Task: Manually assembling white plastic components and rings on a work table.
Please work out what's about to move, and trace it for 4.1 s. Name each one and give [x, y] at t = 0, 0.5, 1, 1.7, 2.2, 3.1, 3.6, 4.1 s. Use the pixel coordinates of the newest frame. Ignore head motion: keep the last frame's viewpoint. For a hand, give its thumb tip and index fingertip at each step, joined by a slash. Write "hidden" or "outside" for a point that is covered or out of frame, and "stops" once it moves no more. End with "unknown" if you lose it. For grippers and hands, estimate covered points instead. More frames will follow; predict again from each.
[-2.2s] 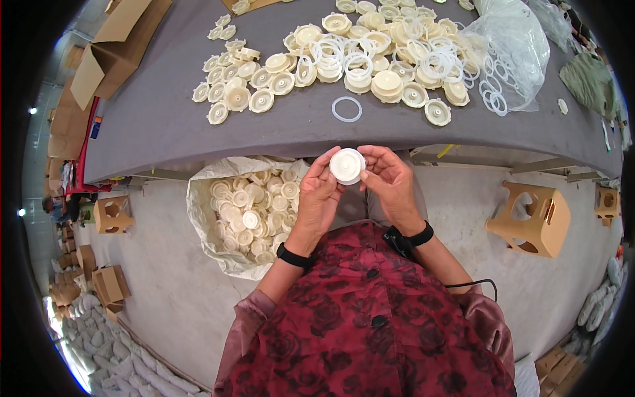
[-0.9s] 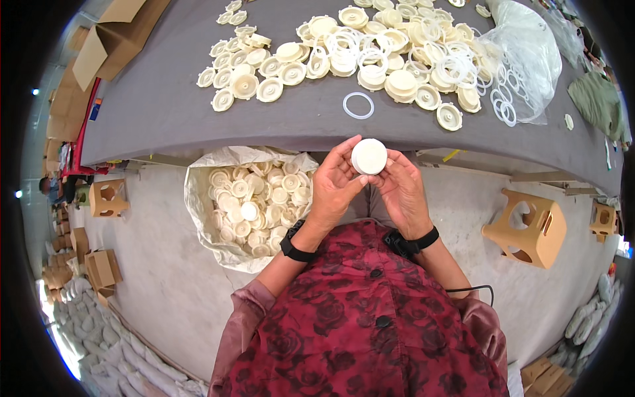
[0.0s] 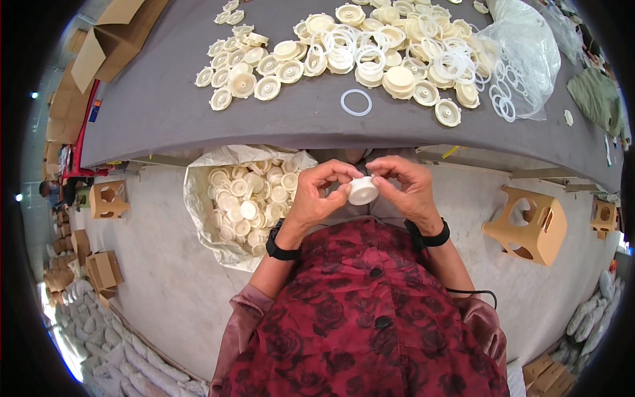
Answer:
cream plastic cap: [267, 88] [267, 88] [264, 88] [331, 143] [335, 150] [335, 129] [335, 132] [336, 142]
translucent white ring: [356, 102] [356, 102] [353, 122] [337, 151] [338, 152] [337, 133] [338, 135] [338, 145]
left hand: [349, 187]/[354, 172] [257, 215]/[257, 201] [276, 105]/[270, 93] [317, 146]/[326, 143] [316, 144]/[326, 146] [323, 137]/[332, 138] [328, 142]/[331, 138] [326, 150]/[329, 141]
right hand: [374, 182]/[371, 164] [356, 138]/[359, 125] [362, 141]/[365, 133] [350, 141]/[350, 140] [351, 141]/[352, 141] [352, 149]/[347, 137] [351, 153]/[351, 141] [359, 147]/[356, 132]

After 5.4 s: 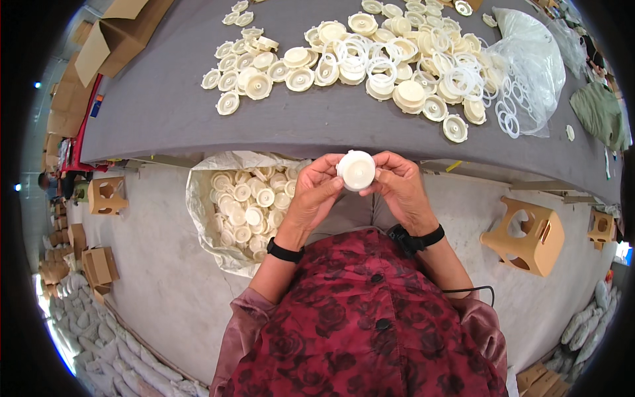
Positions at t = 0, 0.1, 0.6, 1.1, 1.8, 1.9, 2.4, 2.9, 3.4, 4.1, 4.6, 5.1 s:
cream plastic cap: [356, 170] [356, 165] [350, 159] [355, 191] hidden hidden hidden hidden hidden hidden hidden hidden
translucent white ring: [356, 171] [356, 166] [350, 160] [355, 191] hidden hidden hidden hidden hidden hidden hidden hidden
cream plastic cap: [380, 87] [380, 87] [380, 87] [380, 87] [380, 87] [380, 87] [370, 93] [355, 116] [346, 125] [344, 127] [350, 152] [350, 177]
translucent white ring: hidden hidden hidden hidden [375, 83] [375, 83] [375, 83] [375, 83] [354, 111] [350, 133] [350, 154] [350, 177]
left hand: [342, 179]/[348, 157] [345, 179]/[346, 151] [357, 178]/[347, 146] [342, 195]/[352, 171] [270, 218]/[269, 208] [269, 206]/[266, 191] [335, 115]/[328, 97] [348, 124]/[343, 109] [346, 125]/[342, 110] [339, 127]/[334, 115] [336, 151]/[343, 128] [340, 161]/[351, 146]
right hand: [374, 172]/[365, 166] [374, 167]/[365, 162] [364, 169]/[364, 157] [370, 177]/[365, 174] [366, 149]/[367, 137] [376, 116]/[381, 107] [372, 104]/[383, 86] [361, 127]/[364, 103] [366, 129]/[367, 118] [362, 141]/[359, 121] [371, 144]/[367, 137] [371, 167]/[360, 154]

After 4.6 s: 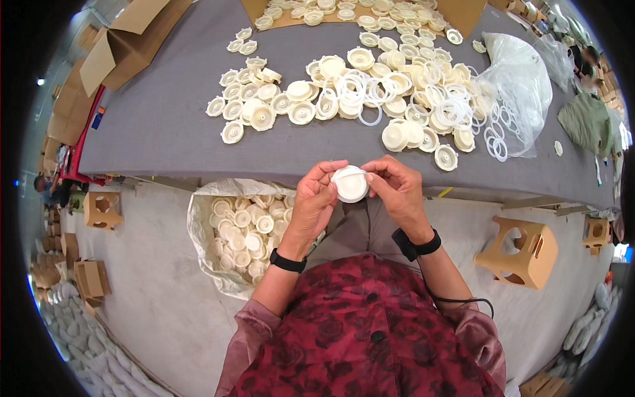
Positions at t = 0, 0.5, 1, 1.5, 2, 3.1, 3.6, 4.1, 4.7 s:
cream plastic cap: [349, 184] [350, 207] [351, 211] [355, 183] [353, 184] [353, 227] [262, 223] hidden hidden
translucent white ring: [350, 186] [351, 207] [352, 212] [356, 184] [354, 185] [354, 228] [263, 223] hidden hidden
cream plastic cap: [395, 136] [395, 136] [395, 136] [395, 136] [395, 136] [395, 136] [395, 136] [395, 136] [409, 137]
translucent white ring: [370, 114] [370, 114] [370, 114] [370, 114] [370, 114] [370, 114] [370, 114] [425, 117] [401, 142]
left hand: [337, 183]/[343, 161] [341, 193]/[351, 178] [336, 201]/[342, 185] [357, 201]/[344, 163] [356, 201]/[342, 162] [354, 222]/[358, 189] [269, 222]/[266, 205] [375, 171]/[375, 154] [387, 149]/[385, 133]
right hand: [368, 176]/[365, 169] [369, 198]/[359, 185] [370, 209]/[361, 200] [373, 188]/[366, 176] [362, 199]/[365, 169] [357, 218]/[357, 209] [380, 142]/[383, 132] [412, 110]/[411, 109] [412, 145]/[412, 148]

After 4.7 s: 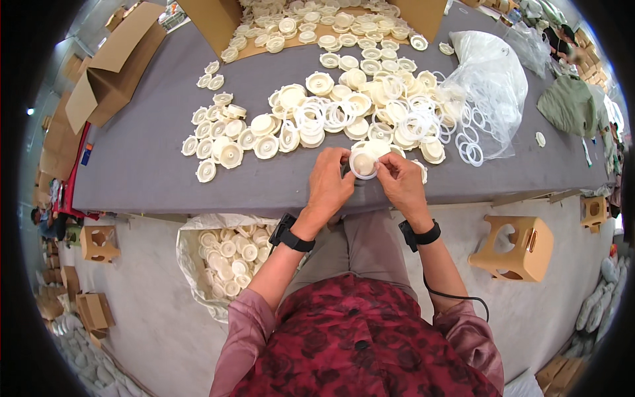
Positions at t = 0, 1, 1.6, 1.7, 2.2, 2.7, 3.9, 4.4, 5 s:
cream plastic cap: [363, 163] [343, 185] [340, 200] [340, 203] [340, 204] [336, 209] [338, 198] [338, 211] [334, 238]
translucent white ring: [364, 165] [341, 181] [344, 195] [353, 187] [341, 209] [336, 212] [338, 199] [338, 212] [334, 238]
left hand: [353, 172]/[349, 156] [331, 190]/[338, 182] [333, 205]/[334, 198] [331, 206]/[335, 200] [324, 202]/[334, 202] [325, 207]/[326, 206] [335, 210]/[333, 197] [323, 218]/[331, 209] [327, 230]/[328, 236]
right hand: [376, 166]/[377, 168] [360, 201]/[355, 186] [365, 197]/[366, 191] [370, 191]/[370, 185] [358, 199]/[358, 198] [353, 202]/[352, 200] [347, 212]/[346, 194] [357, 208]/[356, 189] [350, 228]/[345, 218]

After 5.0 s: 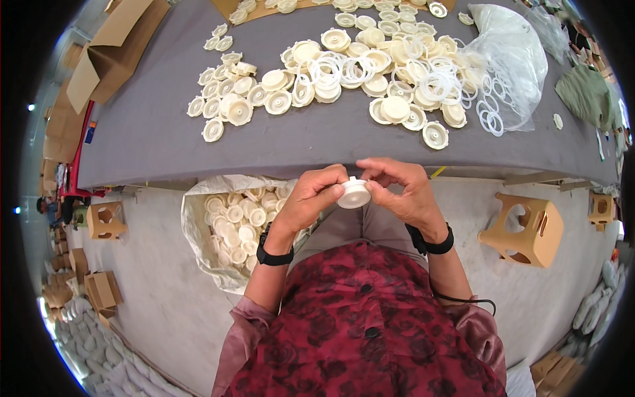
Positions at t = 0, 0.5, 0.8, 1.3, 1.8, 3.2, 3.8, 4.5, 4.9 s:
cream plastic cap: [353, 194] [358, 169] [366, 191] [355, 174] [344, 175] [361, 200] [367, 188] hidden hidden
translucent white ring: [353, 194] [358, 169] [366, 191] [355, 174] [344, 175] [361, 200] [367, 188] hidden hidden
left hand: [345, 186]/[345, 194] [345, 181]/[344, 161] [349, 190]/[355, 185] [344, 173]/[343, 149] [328, 170]/[330, 148] [348, 197]/[357, 192] [354, 193]/[359, 187] [259, 215]/[256, 207] [354, 178]/[355, 158]
right hand: [370, 185]/[364, 174] [379, 168]/[371, 157] [380, 187]/[375, 179] [372, 169]/[362, 163] [370, 178]/[361, 168] [378, 195]/[374, 187] [385, 182]/[377, 172] [446, 147]/[450, 135] [450, 148]/[448, 141]

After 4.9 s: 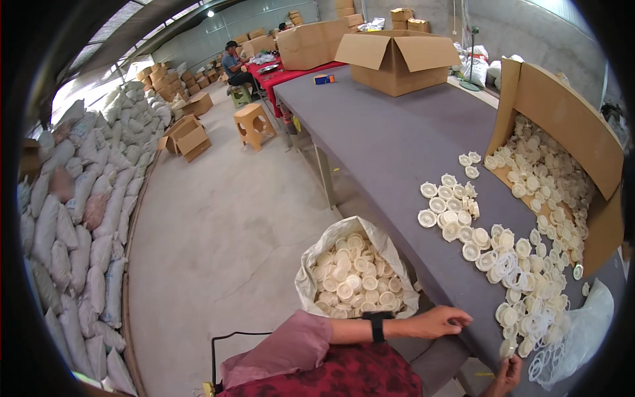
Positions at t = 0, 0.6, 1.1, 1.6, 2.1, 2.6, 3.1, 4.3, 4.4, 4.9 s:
cream plastic cap: [508, 349] [453, 317] [453, 315] [455, 317] [462, 324] [464, 322] [459, 320] [442, 338] stops
translucent white ring: hidden hidden [518, 308] [520, 308] [465, 328] [465, 323] [457, 323] [441, 338] stops
left hand: [456, 330]/[466, 321] [445, 312]/[447, 313] [446, 310]/[450, 312] [450, 312]/[453, 313] [456, 317]/[461, 319] [454, 317]/[459, 319] [451, 317]/[453, 317] [441, 325]/[436, 331] [442, 328]/[436, 335] [446, 321]/[437, 328]
right hand: [508, 361]/[510, 357] [491, 341]/[499, 336] [508, 314]/[519, 305] [526, 310]/[528, 308] [476, 325]/[475, 324] [456, 337]/[464, 329] [450, 341]/[456, 334] stops

